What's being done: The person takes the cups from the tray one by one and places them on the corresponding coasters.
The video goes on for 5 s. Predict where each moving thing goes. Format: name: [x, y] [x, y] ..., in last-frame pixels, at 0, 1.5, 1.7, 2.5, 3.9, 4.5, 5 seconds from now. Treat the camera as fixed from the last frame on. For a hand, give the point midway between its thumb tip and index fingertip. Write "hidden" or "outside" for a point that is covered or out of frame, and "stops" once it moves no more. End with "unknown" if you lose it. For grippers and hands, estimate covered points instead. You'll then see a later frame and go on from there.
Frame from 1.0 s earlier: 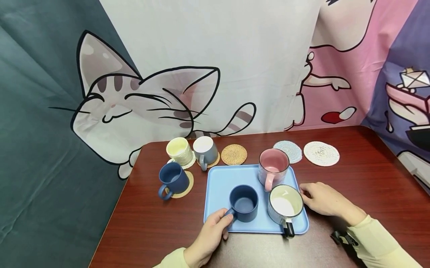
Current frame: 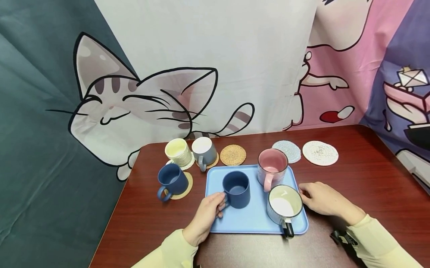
small dark blue mug: [236, 189] [230, 149] stops
left hand: [223, 201] [223, 161] [223, 158] [224, 158] [213, 184] [206, 191] [205, 196]

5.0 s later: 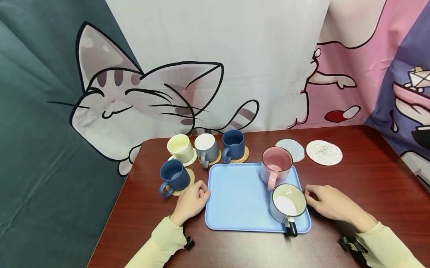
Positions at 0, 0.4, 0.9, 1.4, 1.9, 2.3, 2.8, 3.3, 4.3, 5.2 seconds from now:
white mug with black handle: [288, 205] [288, 205] [288, 205] [288, 204] [289, 207] [288, 209] [291, 211] [292, 210] [314, 167] [322, 141]
right hand: [309, 200] [316, 219] [300, 235] [289, 239] [300, 240] [308, 239] [316, 242] [320, 240] [339, 187] [339, 152]

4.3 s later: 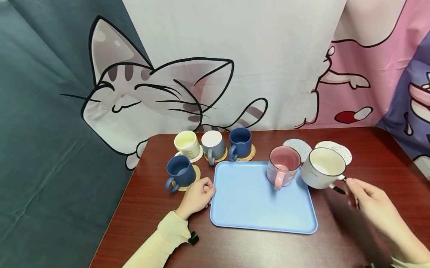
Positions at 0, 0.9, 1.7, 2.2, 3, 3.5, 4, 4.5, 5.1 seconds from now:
white mug with black handle: [323, 168] [332, 142] [338, 144] stops
right hand: [348, 189] [350, 153] [354, 158] [354, 158] [359, 153] [331, 161] [297, 177] [279, 187] [282, 193]

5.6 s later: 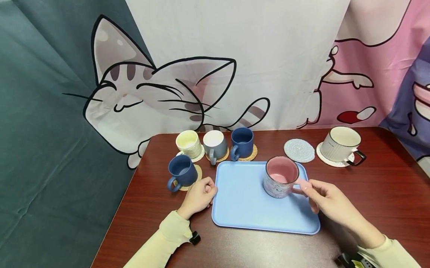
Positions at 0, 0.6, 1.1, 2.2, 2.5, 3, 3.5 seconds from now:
pink patterned mug: [282, 176] [284, 177] [288, 179] [287, 171] [291, 161] [295, 147] hidden
right hand: [304, 194] [308, 196] [303, 205] [311, 187] [315, 178] [316, 162] unknown

